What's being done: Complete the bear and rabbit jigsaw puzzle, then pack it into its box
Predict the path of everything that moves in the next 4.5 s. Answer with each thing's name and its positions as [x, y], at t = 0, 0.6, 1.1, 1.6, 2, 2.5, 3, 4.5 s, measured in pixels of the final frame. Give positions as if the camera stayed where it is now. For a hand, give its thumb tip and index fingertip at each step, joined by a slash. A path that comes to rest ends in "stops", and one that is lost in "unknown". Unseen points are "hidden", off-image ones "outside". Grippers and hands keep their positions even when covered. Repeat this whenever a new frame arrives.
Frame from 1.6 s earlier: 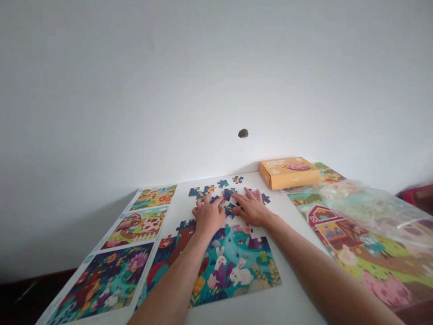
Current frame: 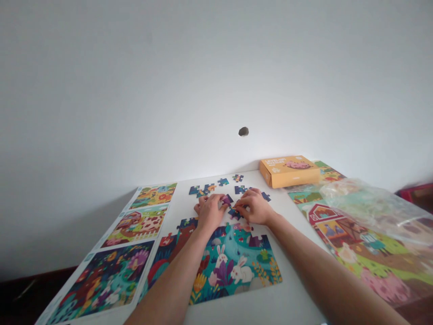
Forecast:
purple jigsaw piece with pink flower: [227, 200] [221, 199] [235, 204] [246, 216] [257, 228] [256, 233] stops
blue patterned jigsaw piece: [235, 212] [236, 208] [238, 205] [240, 203] stops
left hand: [226, 205]/[224, 196] [222, 199]/[222, 195] [230, 199]/[231, 194] [231, 203]/[235, 201] [243, 219]/[246, 220] [247, 227]/[250, 228] [249, 233]/[251, 222] [206, 209]/[214, 195]
right hand: [238, 208]/[235, 208] [241, 205]/[237, 204] [240, 200]/[238, 198] [246, 211]/[247, 209] [258, 221]/[258, 217] [259, 224]/[259, 220] [258, 227]/[260, 220] [251, 202]/[256, 203]

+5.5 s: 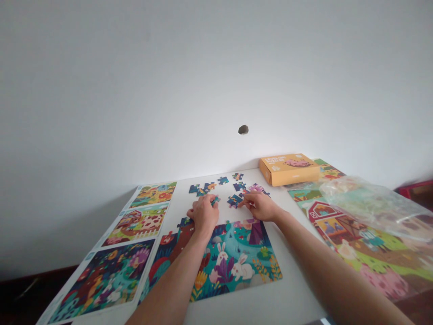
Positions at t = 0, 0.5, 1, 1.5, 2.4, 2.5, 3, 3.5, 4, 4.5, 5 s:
teal and navy jigsaw piece: [214, 200] [215, 198] [223, 199] [237, 198] [237, 207] [238, 207] [238, 207] [238, 213] stops
left hand: [214, 204]/[215, 198] [215, 203]/[213, 195] [223, 203]/[224, 190] [233, 202]/[234, 195] [234, 202]/[236, 201] [234, 202]/[236, 201] [234, 202]/[236, 201] [236, 206]/[237, 210] [236, 206]/[236, 210] [236, 206]/[235, 209] [221, 194]/[223, 195]
right hand: [254, 207]/[249, 209] [257, 200]/[250, 201] [247, 199]/[243, 195] [240, 200]/[243, 200] [241, 204]/[250, 213] [241, 204]/[250, 213] [241, 206]/[245, 207] [244, 212]/[247, 213] stops

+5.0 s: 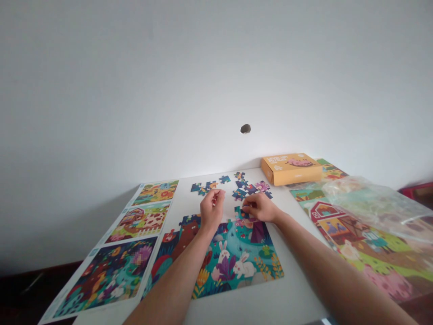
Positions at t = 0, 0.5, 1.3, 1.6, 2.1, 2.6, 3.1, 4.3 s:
teal and navy jigsaw piece: [240, 212] [238, 202] [229, 209] [225, 230] [223, 209] [223, 212] [223, 217] [223, 217]
dark jigsaw piece with red mushroom: [252, 190] [252, 190] [252, 190] [252, 190] [252, 190] [252, 190] [252, 192] [220, 216]
left hand: [223, 192]/[225, 194] [234, 200]/[234, 201] [188, 186]/[191, 186] [186, 211]/[188, 211] [182, 204]/[187, 202] [195, 208]/[198, 200] [206, 235]/[213, 215] [219, 217]/[221, 211]
right hand: [245, 209]/[246, 212] [241, 201]/[244, 202] [238, 211]/[246, 216] [237, 229]/[245, 229] [241, 208]/[251, 213] [240, 205]/[248, 207] [252, 195]/[248, 189] [226, 217]/[223, 202]

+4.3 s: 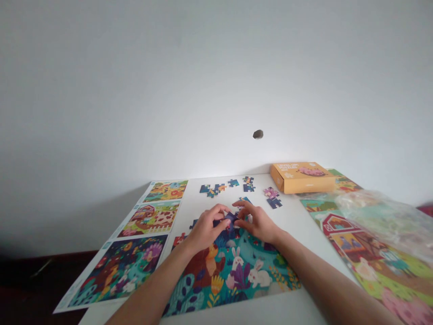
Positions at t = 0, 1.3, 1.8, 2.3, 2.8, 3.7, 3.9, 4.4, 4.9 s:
dark jigsaw piece with red mushroom: [231, 219] [200, 213] [193, 222] [190, 222] stops
left hand: [230, 220]/[232, 214] [197, 206]/[199, 205] [197, 220]/[194, 217] [191, 222]/[192, 216] [193, 223]/[189, 220] [192, 223]/[189, 220] [193, 224]/[189, 219] [193, 223]/[189, 219] [195, 215]/[190, 218]
right hand: [238, 221]/[235, 206] [238, 231]/[230, 215] [238, 231]/[231, 216] [238, 231]/[231, 216] [238, 230]/[233, 219] stops

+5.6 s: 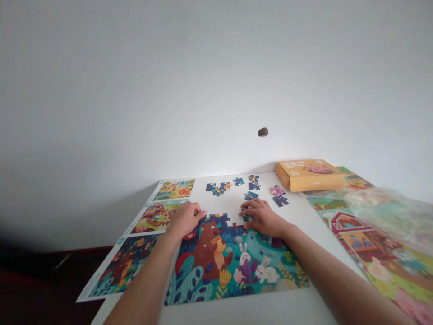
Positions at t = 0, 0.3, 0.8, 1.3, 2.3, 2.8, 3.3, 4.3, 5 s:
teal and navy jigsaw piece: [248, 218] [248, 218] [255, 208] [257, 204] [257, 205] [257, 205] [251, 202] [242, 204] [239, 206]
left hand: [206, 212]/[201, 215] [228, 237]/[231, 219] [228, 239]/[233, 221] [227, 222]/[232, 221] [228, 209]/[229, 208] [221, 199]/[222, 211] [218, 197]/[223, 194] [231, 209]/[238, 199] [232, 205]/[236, 200]
right hand: [244, 227]/[240, 217] [245, 227]/[240, 216] [253, 211]/[250, 204] [255, 209]/[254, 199] [260, 212]/[256, 195] [259, 210]/[256, 199] [253, 209]/[250, 198] [245, 213]/[239, 200] [241, 215]/[238, 202]

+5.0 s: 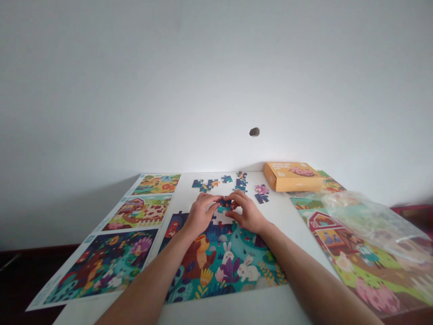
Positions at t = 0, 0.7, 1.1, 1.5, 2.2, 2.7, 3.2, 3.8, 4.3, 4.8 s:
teal and navy jigsaw piece: [225, 205] [224, 206] [223, 208] [222, 214] [227, 207] [225, 214] [213, 196] [220, 198] stops
dark blue jigsaw edge piece: [197, 183] [197, 183] [197, 183] [197, 183] [197, 183] [197, 183] [197, 183] [196, 188] [196, 197] [224, 209]
left hand: [219, 204]/[223, 198] [216, 203]/[221, 198] [217, 204]/[220, 202] [215, 209]/[218, 208] [221, 208]/[223, 204] [221, 208]/[223, 206] [204, 198]/[205, 194] [206, 199]/[201, 189] [198, 199]/[197, 193] [217, 202]/[221, 207]
right hand: [228, 214]/[225, 201] [230, 214]/[224, 200] [230, 212]/[223, 203] [230, 214]/[221, 209] [230, 208]/[227, 200] [228, 215]/[227, 208] [238, 203]/[237, 193] [234, 206]/[233, 196] [261, 185]/[257, 186] [233, 200]/[229, 196]

